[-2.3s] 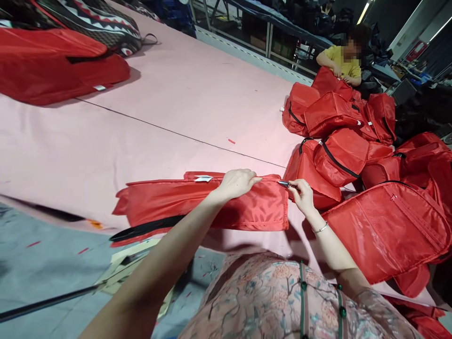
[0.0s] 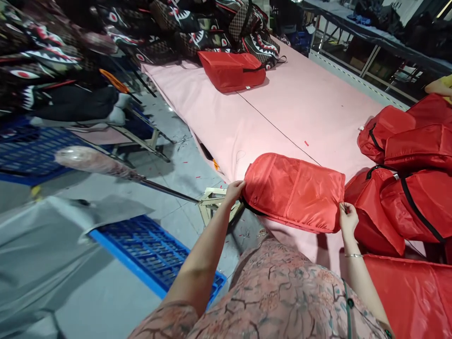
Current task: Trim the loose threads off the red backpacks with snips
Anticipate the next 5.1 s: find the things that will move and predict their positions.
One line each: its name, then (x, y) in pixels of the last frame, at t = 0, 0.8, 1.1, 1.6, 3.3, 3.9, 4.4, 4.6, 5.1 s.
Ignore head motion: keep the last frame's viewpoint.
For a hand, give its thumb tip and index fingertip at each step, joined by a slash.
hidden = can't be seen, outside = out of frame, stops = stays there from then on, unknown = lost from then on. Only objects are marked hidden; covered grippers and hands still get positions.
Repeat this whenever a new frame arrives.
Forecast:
red inside-out backpack: (295, 193) (294, 192) (288, 190) (285, 183) (303, 168) (311, 166) (313, 167) stops
left hand: (248, 182)/(248, 186) (242, 189)/(241, 189) (244, 204)/(248, 208) (263, 194)/(262, 197) (324, 205)/(322, 201) (329, 199)/(327, 201) (330, 195)/(327, 196) (326, 194)/(322, 196) (310, 194)/(308, 196)
right hand: (341, 204)/(342, 204) (344, 209)/(343, 213) (343, 208)/(345, 215) unknown

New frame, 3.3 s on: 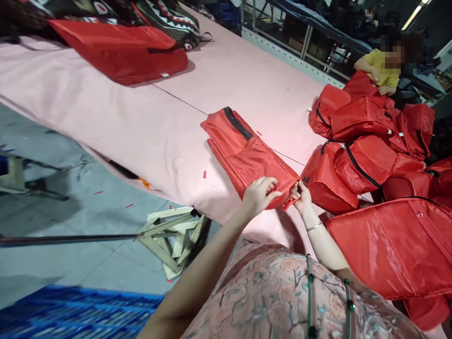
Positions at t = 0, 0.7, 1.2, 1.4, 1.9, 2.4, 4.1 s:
red inside-out backpack: (249, 158) (255, 153) (256, 154) (257, 153) (263, 156) (263, 158) (263, 164)
small black thread snips: (299, 186) (295, 191) (294, 190) (300, 181) (299, 179) (297, 183) (313, 185)
left hand: (278, 190)/(277, 186) (282, 182)/(281, 184) (281, 178)/(279, 180) (275, 178)/(273, 181) (261, 183)/(261, 186) unknown
right hand: (300, 176)/(298, 185) (297, 196)/(296, 198) (297, 193)/(296, 196) (298, 187)/(296, 183) (294, 182)/(297, 180) (291, 184)/(294, 184) (310, 186)/(310, 184)

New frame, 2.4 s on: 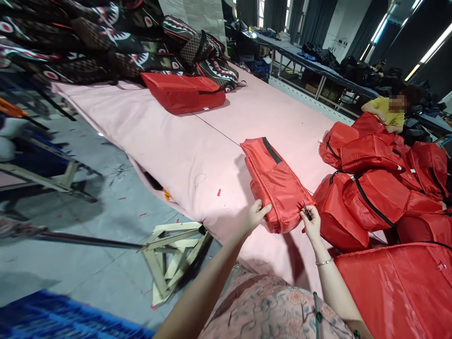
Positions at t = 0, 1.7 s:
small black thread snips: (306, 212) (322, 216)
right hand: (301, 212)/(303, 212) (319, 216)/(319, 214)

